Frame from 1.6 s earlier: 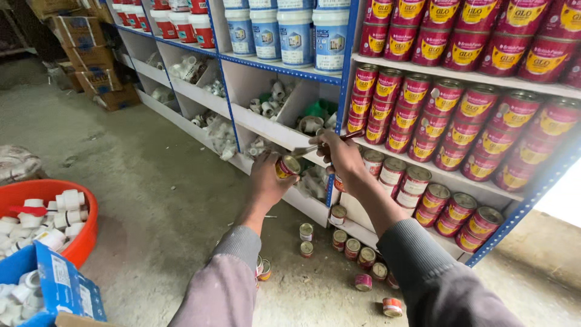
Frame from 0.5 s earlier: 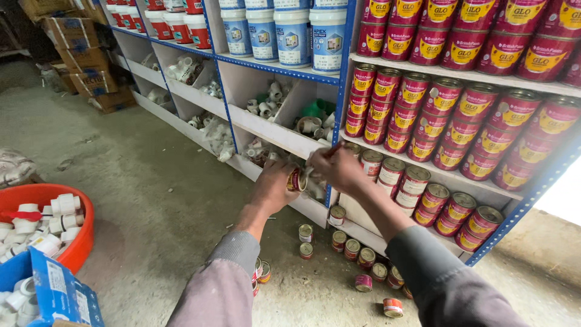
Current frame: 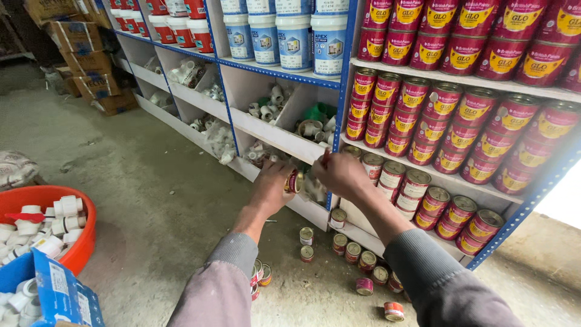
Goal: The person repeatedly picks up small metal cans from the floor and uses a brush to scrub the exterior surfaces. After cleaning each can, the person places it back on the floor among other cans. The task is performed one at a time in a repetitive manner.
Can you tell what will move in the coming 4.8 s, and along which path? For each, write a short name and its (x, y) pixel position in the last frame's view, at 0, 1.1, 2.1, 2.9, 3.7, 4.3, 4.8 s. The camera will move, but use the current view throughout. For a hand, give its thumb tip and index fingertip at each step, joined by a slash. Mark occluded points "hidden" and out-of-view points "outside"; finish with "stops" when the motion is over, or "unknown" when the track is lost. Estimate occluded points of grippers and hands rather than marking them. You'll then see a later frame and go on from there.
paintbrush with red-brown handle: (325, 159) (335, 155) (339, 149) (341, 150) (327, 148) (336, 148) (326, 152)
small maroon can with yellow logo: (293, 182) (289, 177) (292, 172) (285, 166) (278, 161) stops
left hand: (294, 188)/(294, 168) (299, 186)/(293, 168) (303, 182)/(296, 165) (294, 157)/(283, 159) (276, 151)/(280, 162) (273, 152)/(277, 157) (271, 148)/(274, 160)
right hand: (312, 169)/(324, 181) (323, 160)/(319, 172) (334, 144)/(329, 156) (327, 133)/(321, 147) (321, 137)/(313, 147) (326, 140)/(315, 156) (320, 139)/(310, 142)

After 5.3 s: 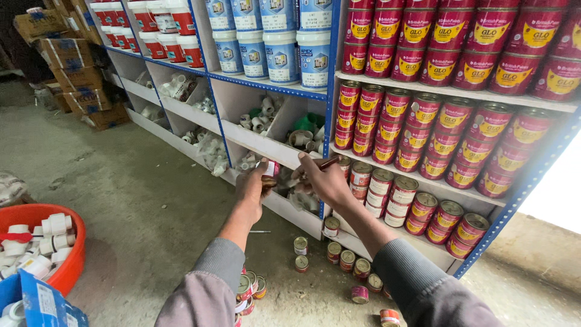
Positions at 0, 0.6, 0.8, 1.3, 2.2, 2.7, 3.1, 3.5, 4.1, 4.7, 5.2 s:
small maroon can with yellow logo: (270, 173) (270, 172) (270, 172) (274, 173) (266, 171) (265, 172) (267, 177) (267, 180) (269, 179) (271, 181) (278, 187)
left hand: (266, 161)/(265, 170) (268, 161)/(268, 173) (269, 160)/(265, 171) (268, 161)/(272, 169) (257, 159)/(261, 170) (253, 162)/(257, 171) (259, 165)/(262, 174) (262, 165)/(262, 182) (263, 163)/(261, 184) (265, 165)/(262, 187) (271, 172)/(267, 190)
right hand: (293, 160)/(295, 177) (311, 150)/(300, 171) (318, 142)/(306, 160) (312, 141)/(302, 157) (321, 148)/(309, 160) (310, 156)/(302, 168) (316, 156)/(304, 170) (321, 155)/(309, 167) (319, 156)/(307, 170) (317, 160)/(306, 174) (317, 164)/(308, 176)

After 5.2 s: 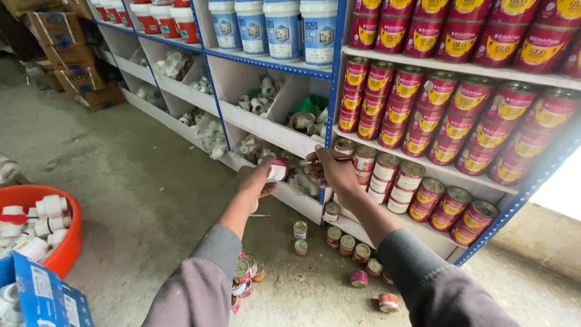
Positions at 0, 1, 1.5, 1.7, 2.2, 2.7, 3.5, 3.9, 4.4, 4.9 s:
paintbrush with red-brown handle: (321, 161) (289, 253) (339, 248) (354, 252) (372, 256) (359, 247) (369, 262) (374, 270) stops
small maroon can with yellow logo: (276, 170) (282, 268) (278, 269) stops
small orange and white can: (389, 302) (389, 302) (389, 302) (389, 302) (389, 302) (389, 302) (389, 302) (389, 302) (367, 305) (365, 304)
left hand: (269, 155)/(265, 173) (275, 268)/(277, 256) (332, 255)/(330, 244) (346, 264)/(343, 246) (355, 267)/(353, 248) (349, 263)/(345, 248) (364, 310)/(359, 301) (356, 295)/(358, 287) (359, 308)/(360, 302) (360, 312)/(360, 302)
right hand: (318, 146)/(308, 159) (285, 255)/(283, 256) (331, 252)/(331, 250) (349, 252)/(345, 251) (369, 259)/(368, 259) (355, 249)/(350, 248) (371, 289)/(378, 299) (366, 274)/(367, 281) (368, 287)/(371, 294) (367, 283)/(368, 290)

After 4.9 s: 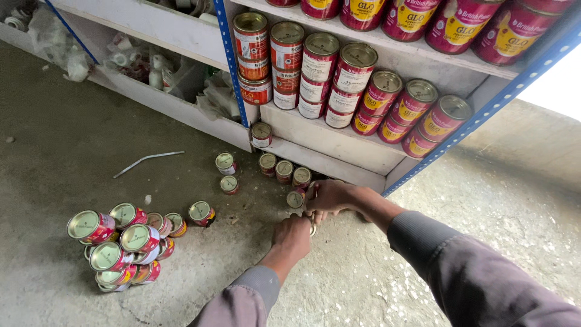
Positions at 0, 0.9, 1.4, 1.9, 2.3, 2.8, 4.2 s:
paintbrush with red-brown handle: (312, 195) (264, 165) (254, 149) (261, 147) (212, 49) (212, 30) outside
small red can with white label: (226, 164) (226, 164) (226, 162) (223, 151) (159, 71) (149, 72) (155, 73)
small orange and white can: (309, 227) (317, 217) stops
left hand: (304, 235)/(304, 224) (252, 183)/(248, 183) (230, 166)/(215, 159) (240, 151)/(211, 149) (184, 71)/(157, 68) (165, 89)/(132, 49) (173, 93)/(150, 42)
right hand: (307, 212)/(309, 217) (254, 165)/(259, 169) (245, 145)/(242, 143) (251, 142)/(244, 149) (200, 43)/(204, 61) (190, 11)/(189, 29) (178, 15)/(198, 55)

